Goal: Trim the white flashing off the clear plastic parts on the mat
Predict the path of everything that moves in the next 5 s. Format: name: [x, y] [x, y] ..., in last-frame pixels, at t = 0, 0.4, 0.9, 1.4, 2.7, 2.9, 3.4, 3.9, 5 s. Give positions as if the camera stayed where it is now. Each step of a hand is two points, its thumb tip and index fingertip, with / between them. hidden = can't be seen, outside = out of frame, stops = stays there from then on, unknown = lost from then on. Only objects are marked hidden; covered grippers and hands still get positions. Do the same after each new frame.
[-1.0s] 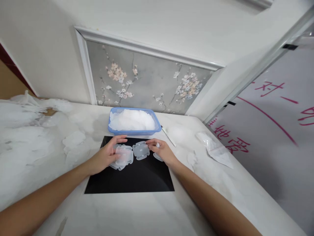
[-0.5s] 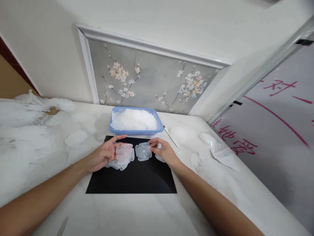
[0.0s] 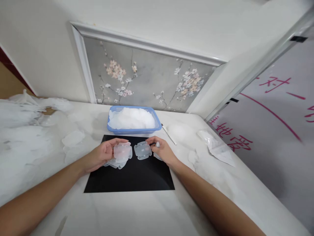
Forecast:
clear plastic part with tabs: [143, 151] [142, 151] [139, 150] [144, 146] [134, 152] [136, 151] [144, 150] [145, 150] [144, 147]
clear plastic part with tabs: [123, 152] [122, 152] [123, 152] [126, 146] [129, 157] [131, 159] stops
clear plastic part with tabs: hidden hidden hidden hidden hidden hidden [127, 148] [122, 145] [122, 148]
bunch of clear plastic parts: [158, 154] [158, 154] [155, 155] [157, 154] [151, 162] [152, 161] [156, 154] stops
left hand: [121, 155]/[128, 142] [120, 159]/[127, 139] [122, 159]/[128, 145] [123, 142]/[126, 144] [124, 164]/[126, 151] [125, 160]/[128, 154] [119, 150]/[121, 152] [118, 139]/[117, 142] [117, 136]/[123, 138]
right hand: [151, 148]/[146, 142] [152, 151]/[145, 143] [145, 148]/[148, 149] [148, 143]/[147, 139] [144, 153]/[139, 156] [144, 153]/[143, 155] [154, 146]/[150, 148] [153, 146]/[151, 146] [151, 143]/[148, 141]

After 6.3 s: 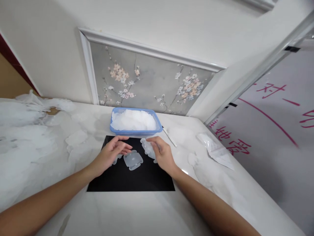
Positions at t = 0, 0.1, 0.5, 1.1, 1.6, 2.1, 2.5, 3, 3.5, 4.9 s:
clear plastic part with tabs: [133, 160] [133, 160] [133, 160] [134, 160] [132, 159] [144, 148] [144, 151] hidden hidden hidden
clear plastic part with tabs: [121, 151] [121, 151] [120, 149] [121, 150] [121, 147] [122, 149] [125, 149] [129, 153] [138, 154] [144, 148]
bunch of clear plastic parts: [153, 155] [155, 156] [151, 161] [148, 161] [152, 161] [158, 161] [158, 161] [147, 170] [153, 165] [160, 161]
clear plastic part with tabs: hidden hidden hidden hidden hidden hidden hidden hidden [115, 153] [122, 151]
left hand: [126, 141]/[129, 140] [123, 142]/[125, 142] [122, 154]/[123, 147] [122, 158]/[124, 151] [119, 152]/[118, 156] [123, 154]/[125, 155] [122, 139]/[120, 145] [122, 138]/[129, 143] [121, 143]/[124, 141] [118, 133]/[126, 137]
right hand: [154, 145]/[145, 144] [154, 146]/[149, 148] [141, 165]/[146, 164] [140, 168]/[137, 159] [140, 164]/[139, 166] [147, 145]/[151, 148] [149, 145]/[148, 146] [138, 163]/[141, 152] [146, 149]/[147, 152] [150, 148]/[151, 147]

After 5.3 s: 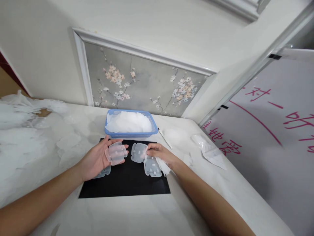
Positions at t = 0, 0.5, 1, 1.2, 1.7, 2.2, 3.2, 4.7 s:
clear plastic part with tabs: [139, 153] [139, 154] [139, 155] [138, 155] [138, 156] [138, 156] [131, 153] [131, 156]
bunch of clear plastic parts: [156, 167] [156, 168] [156, 169] [156, 169] [156, 170] [156, 169] [144, 176] [143, 179]
clear plastic part with tabs: [117, 153] [116, 154] [118, 156] [118, 156] [118, 157] [118, 157] [117, 171] [119, 171]
left hand: [112, 136]/[122, 140] [112, 137]/[122, 140] [112, 136]/[123, 140] [112, 137]/[123, 140] [113, 137]/[124, 141] [114, 137]/[124, 141] [130, 163]/[131, 158] [130, 163]/[132, 159]
right hand: [146, 153]/[147, 152] [146, 154]/[147, 153] [146, 155]/[146, 154] [146, 155]/[146, 154] [146, 155]/[147, 154] [146, 156]/[146, 154] [137, 158]/[140, 159] [136, 160]/[139, 161]

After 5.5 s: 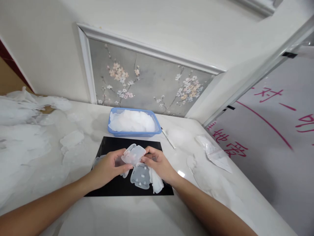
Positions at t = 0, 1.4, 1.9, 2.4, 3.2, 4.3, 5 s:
bunch of clear plastic parts: [147, 178] [149, 174] [146, 175] [143, 179] [125, 119] hidden hidden
clear plastic part with tabs: [124, 168] [126, 156] [127, 157] [128, 162] hidden hidden hidden
left hand: [134, 165]/[135, 159] [112, 135]/[129, 140] [111, 136]/[130, 140] [116, 140]/[133, 143] [113, 154]/[114, 155] stops
right hand: [140, 157]/[143, 159] [139, 159]/[150, 160] [137, 164]/[139, 153] [134, 162]/[138, 163] [113, 127]/[113, 123] [103, 116]/[105, 113] [110, 127]/[110, 111]

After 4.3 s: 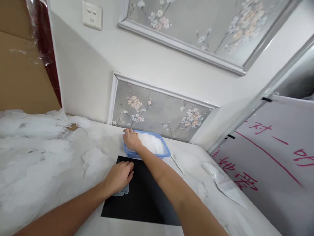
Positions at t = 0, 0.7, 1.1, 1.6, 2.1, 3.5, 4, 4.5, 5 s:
clear plastic part with tabs: [121, 189] [121, 189] [126, 184] [159, 180] [162, 179] [162, 177] stops
left hand: [131, 171]/[132, 174] [133, 172]/[132, 175] [134, 157]/[132, 166] unknown
right hand: [124, 135]/[125, 132] [129, 146]/[130, 131] [136, 167]/[136, 158] [164, 181]/[159, 171] [167, 182]/[162, 167] [166, 179]/[163, 165] [171, 171]/[164, 167] [177, 169]/[164, 167] [178, 169]/[164, 166]

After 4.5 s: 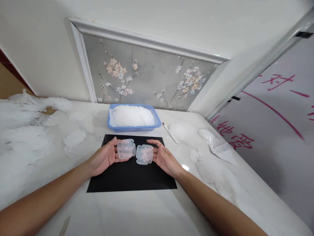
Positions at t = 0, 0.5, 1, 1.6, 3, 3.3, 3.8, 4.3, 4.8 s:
clear plastic part with tabs: [145, 155] [145, 153] [144, 157] [147, 153] [143, 159] [136, 165] hidden hidden hidden
clear plastic part with tabs: [126, 149] [127, 149] [123, 148] [126, 149] [129, 156] hidden hidden hidden hidden
clear plastic part with tabs: hidden hidden hidden hidden hidden hidden [78, 144] [111, 153] [118, 148]
left hand: [120, 137]/[129, 141] [125, 155]/[129, 138] [124, 144]/[127, 145] [121, 139]/[129, 141] [123, 144]/[135, 147] [105, 147]/[111, 138] [74, 155]/[84, 146] [113, 151]/[115, 142] [118, 153]/[121, 147]
right hand: [160, 144]/[148, 142] [162, 143]/[149, 142] [147, 159]/[146, 152] [158, 141]/[148, 144] [144, 155]/[149, 158] [126, 159]/[126, 157] [65, 181]/[65, 182] [147, 149]/[142, 147] [141, 154]/[142, 150]

